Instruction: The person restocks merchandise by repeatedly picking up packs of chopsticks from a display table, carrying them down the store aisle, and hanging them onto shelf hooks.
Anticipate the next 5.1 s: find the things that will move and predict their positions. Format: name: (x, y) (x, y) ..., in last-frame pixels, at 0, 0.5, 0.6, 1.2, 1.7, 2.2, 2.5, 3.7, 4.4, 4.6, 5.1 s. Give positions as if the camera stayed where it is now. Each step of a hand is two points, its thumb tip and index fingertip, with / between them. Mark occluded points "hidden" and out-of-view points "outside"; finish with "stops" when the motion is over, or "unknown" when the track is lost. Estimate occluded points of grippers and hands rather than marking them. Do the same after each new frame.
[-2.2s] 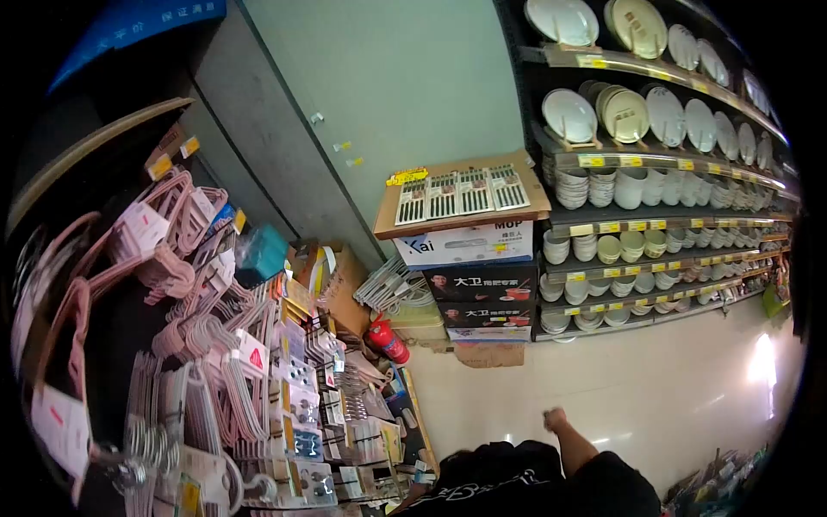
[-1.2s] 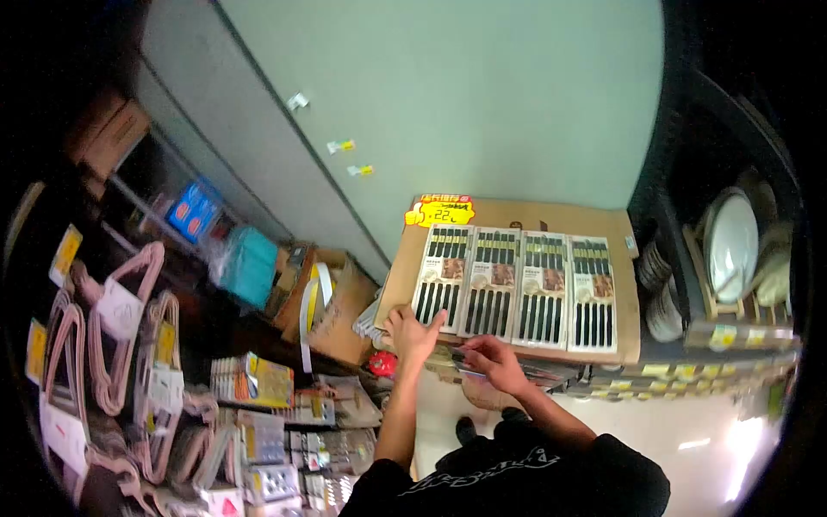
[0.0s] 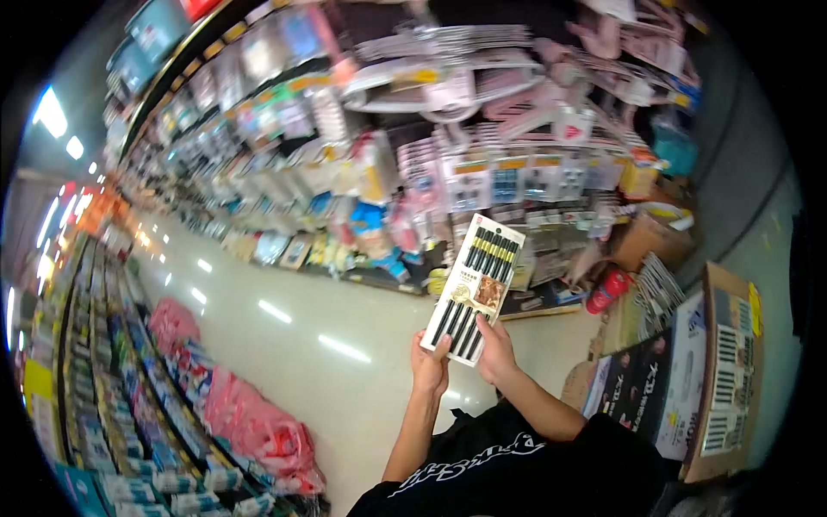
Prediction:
white pack of black chopsticks: (474, 290) (295, 306) (276, 307) (223, 320) (187, 274) (164, 259) (161, 253) (149, 225) (152, 188) (151, 181) (156, 177)
left hand: (448, 337)/(435, 330) (294, 330)/(292, 324) (272, 323)/(276, 319) (214, 320)/(221, 314) (177, 273)/(184, 270) (160, 258)/(165, 255) (155, 253)/(161, 250) (143, 224)/(146, 223) (147, 197)/(147, 194) (147, 190)/(148, 187) (149, 184)/(150, 180)
right hand: (482, 316)/(476, 312) (300, 308)/(303, 307) (275, 305)/(280, 304) (209, 309)/(214, 307) (178, 268)/(181, 267) (156, 248)/(160, 248) (151, 244)/(155, 244) (144, 221)/(146, 221) (145, 190)/(147, 191) (145, 184)/(147, 185) (147, 180)/(149, 180)

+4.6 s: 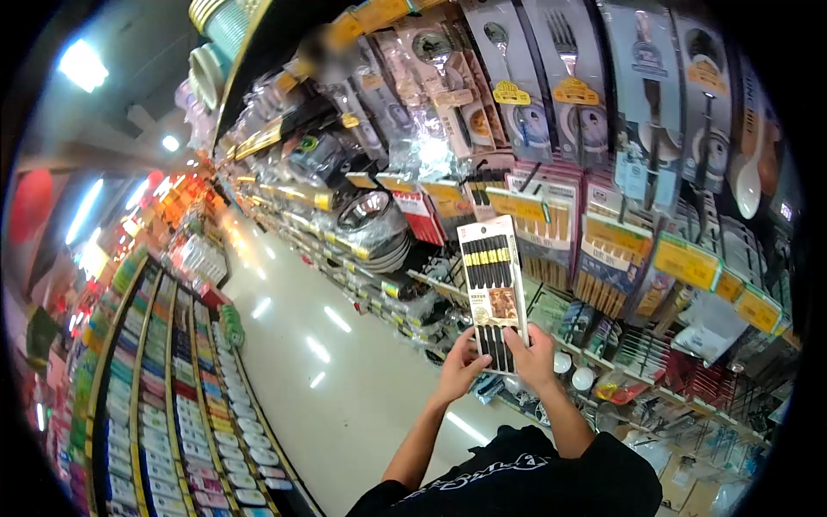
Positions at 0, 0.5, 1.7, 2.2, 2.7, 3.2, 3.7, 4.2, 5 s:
white pack of black chopsticks: (494, 295) (479, 254) hidden hidden hidden hidden hidden hidden hidden
left hand: (488, 358)/(474, 327) (463, 297)/(461, 273) (568, 480)/(578, 473) outside unknown
right hand: (508, 331)/(511, 335) (481, 284)/(489, 285) (556, 510)/(565, 511) outside unknown

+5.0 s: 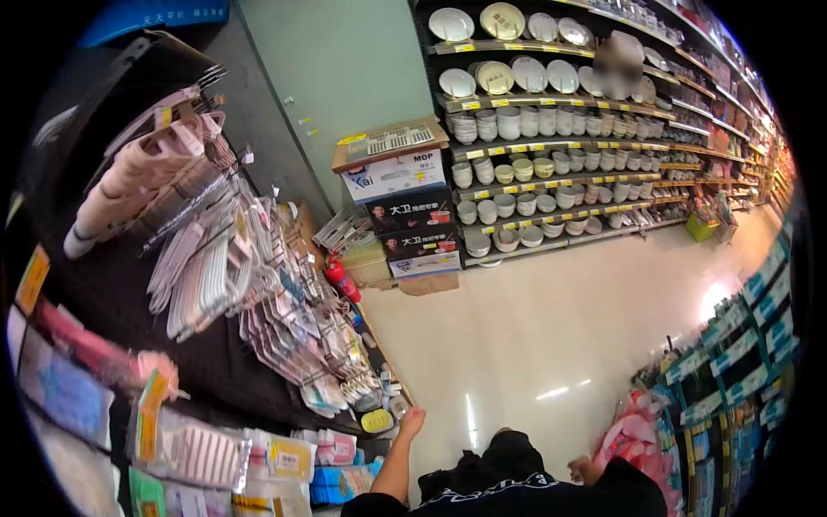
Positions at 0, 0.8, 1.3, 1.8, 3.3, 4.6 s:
white pack of black chopsticks: hidden (377, 144) (377, 144) (378, 143) hidden outside
left hand: (425, 413)/(424, 414) (401, 339)/(399, 344) (367, 160)/(363, 160) (378, 146)/(370, 151) unknown
right hand: (565, 473)/(564, 472) (421, 225)/(423, 228) (496, 256)/(501, 259) (438, 216)/(439, 217) unknown

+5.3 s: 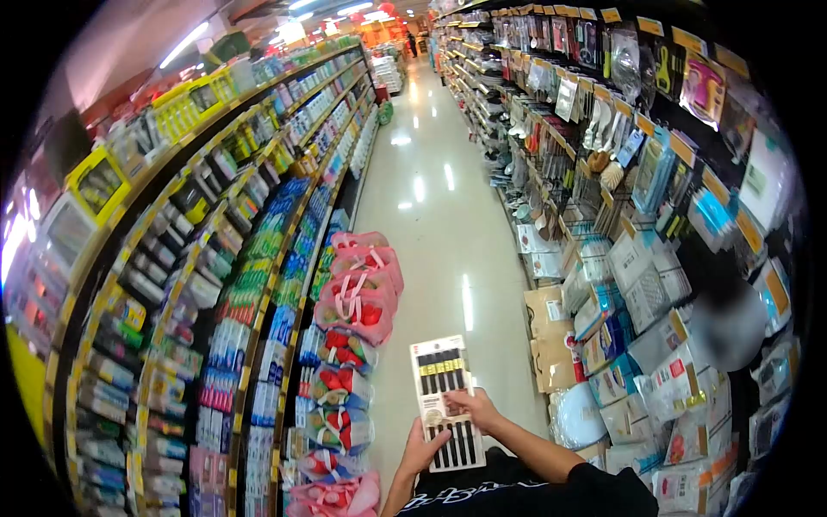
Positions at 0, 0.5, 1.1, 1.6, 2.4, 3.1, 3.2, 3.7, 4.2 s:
white pack of black chopsticks: (447, 403) (485, 237) (447, 150) (459, 105) (495, 69) (505, 65) stops
left hand: (449, 433)/(437, 416) (477, 263)/(472, 257) (444, 167)/(441, 169) (459, 117)/(458, 121) (494, 79)/(495, 81) (502, 73)/(506, 73) stops
right hand: (452, 395)/(444, 399) (503, 244)/(491, 251) (451, 153)/(449, 158) (464, 112)/(466, 115) (497, 76)/(500, 78) (502, 72)/(506, 74) stops

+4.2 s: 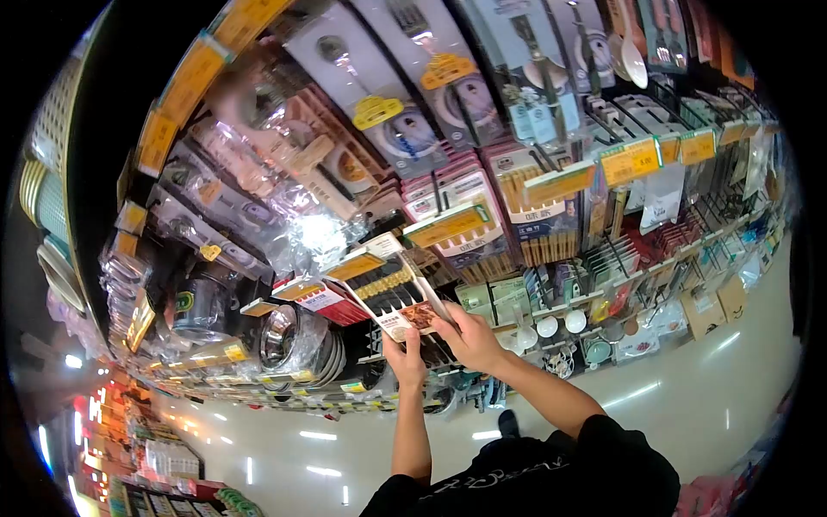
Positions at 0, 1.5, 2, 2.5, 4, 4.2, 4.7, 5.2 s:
white pack of black chopsticks: (398, 300) (403, 298) (414, 276) hidden hidden hidden hidden hidden
left hand: (412, 327)/(402, 315) (409, 323)/(399, 312) (414, 286)/(404, 278) (609, 317)/(600, 314) unknown
right hand: (439, 323)/(437, 307) (429, 315)/(428, 303) (478, 320)/(488, 294) (675, 370)/(675, 363) unknown

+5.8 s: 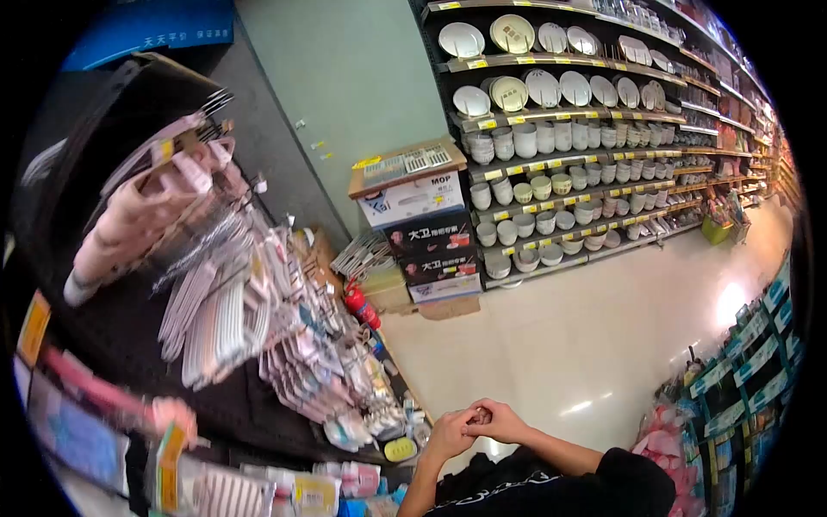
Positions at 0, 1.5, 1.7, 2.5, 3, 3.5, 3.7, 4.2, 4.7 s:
white pack of black chopsticks: hidden (415, 159) (415, 159) (423, 200) (524, 326) (581, 512) outside hidden hidden
left hand: (476, 428)/(477, 419) (413, 161)/(404, 164) (417, 162)/(407, 168) (435, 197)/(428, 204) (546, 302)/(550, 318) (616, 444)/(619, 462) (643, 494)/(641, 504) unknown
right hand: (466, 431)/(473, 414) (433, 159)/(434, 157) (430, 164)/(428, 160) (443, 195)/(443, 198) (518, 323)/(543, 329) (571, 494)/(585, 498) outside unknown

